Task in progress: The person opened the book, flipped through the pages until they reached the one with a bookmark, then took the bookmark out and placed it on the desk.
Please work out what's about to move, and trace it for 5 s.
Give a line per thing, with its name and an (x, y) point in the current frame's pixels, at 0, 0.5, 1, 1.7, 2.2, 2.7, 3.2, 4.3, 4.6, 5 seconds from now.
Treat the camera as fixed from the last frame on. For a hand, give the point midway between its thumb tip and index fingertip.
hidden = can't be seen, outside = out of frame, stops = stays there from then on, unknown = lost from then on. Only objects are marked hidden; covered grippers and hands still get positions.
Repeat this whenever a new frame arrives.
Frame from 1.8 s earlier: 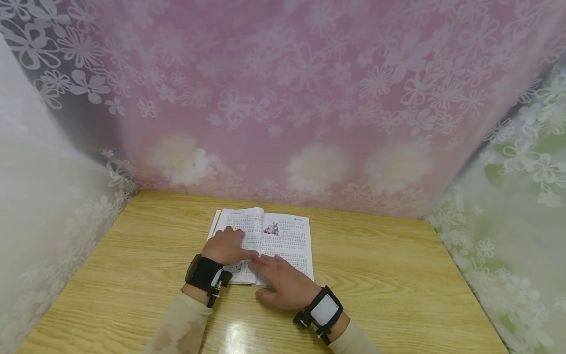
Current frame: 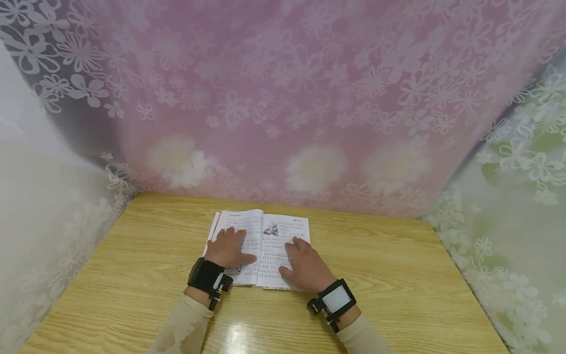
left hand: (255, 243) (254, 243) (255, 244) (255, 244) (260, 243) (254, 239) (254, 226) (262, 247) (262, 241) (263, 242)
right hand: (288, 254) (300, 246) (298, 247) (288, 249) (275, 258) (290, 251) (251, 287) (260, 271) (290, 255) (291, 255)

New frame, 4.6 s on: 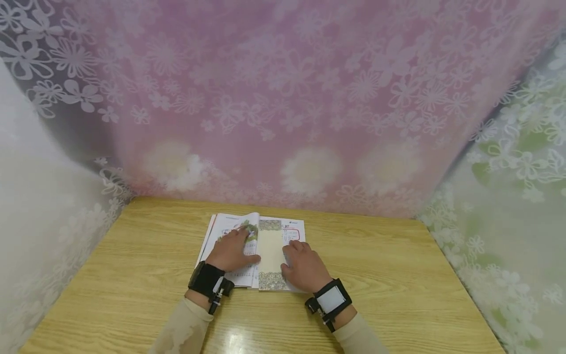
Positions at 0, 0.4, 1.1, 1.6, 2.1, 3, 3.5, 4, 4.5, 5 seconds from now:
cream bookmark with patterned ends: (272, 254) (272, 254) (272, 254) (272, 249) (271, 255) (322, 245) (325, 247) stops
right hand: (286, 256) (287, 256) (284, 254) (264, 278) (267, 284) (319, 254) (321, 274) (293, 254) (277, 265) (277, 265)

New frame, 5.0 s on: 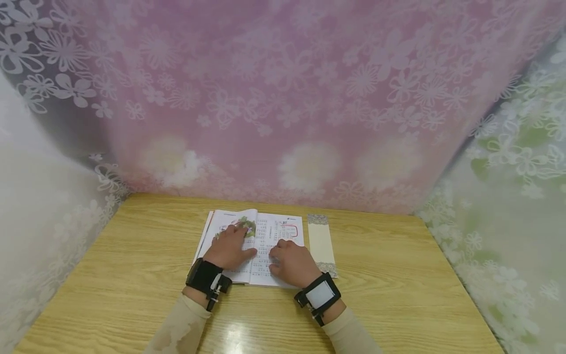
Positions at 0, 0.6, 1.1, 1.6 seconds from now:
illustrated book with green cover: (254, 248) (254, 247) (272, 248) (279, 250)
left hand: (256, 238) (215, 224) (259, 222) (281, 259)
right hand: (274, 262) (275, 262) (307, 223) (294, 242)

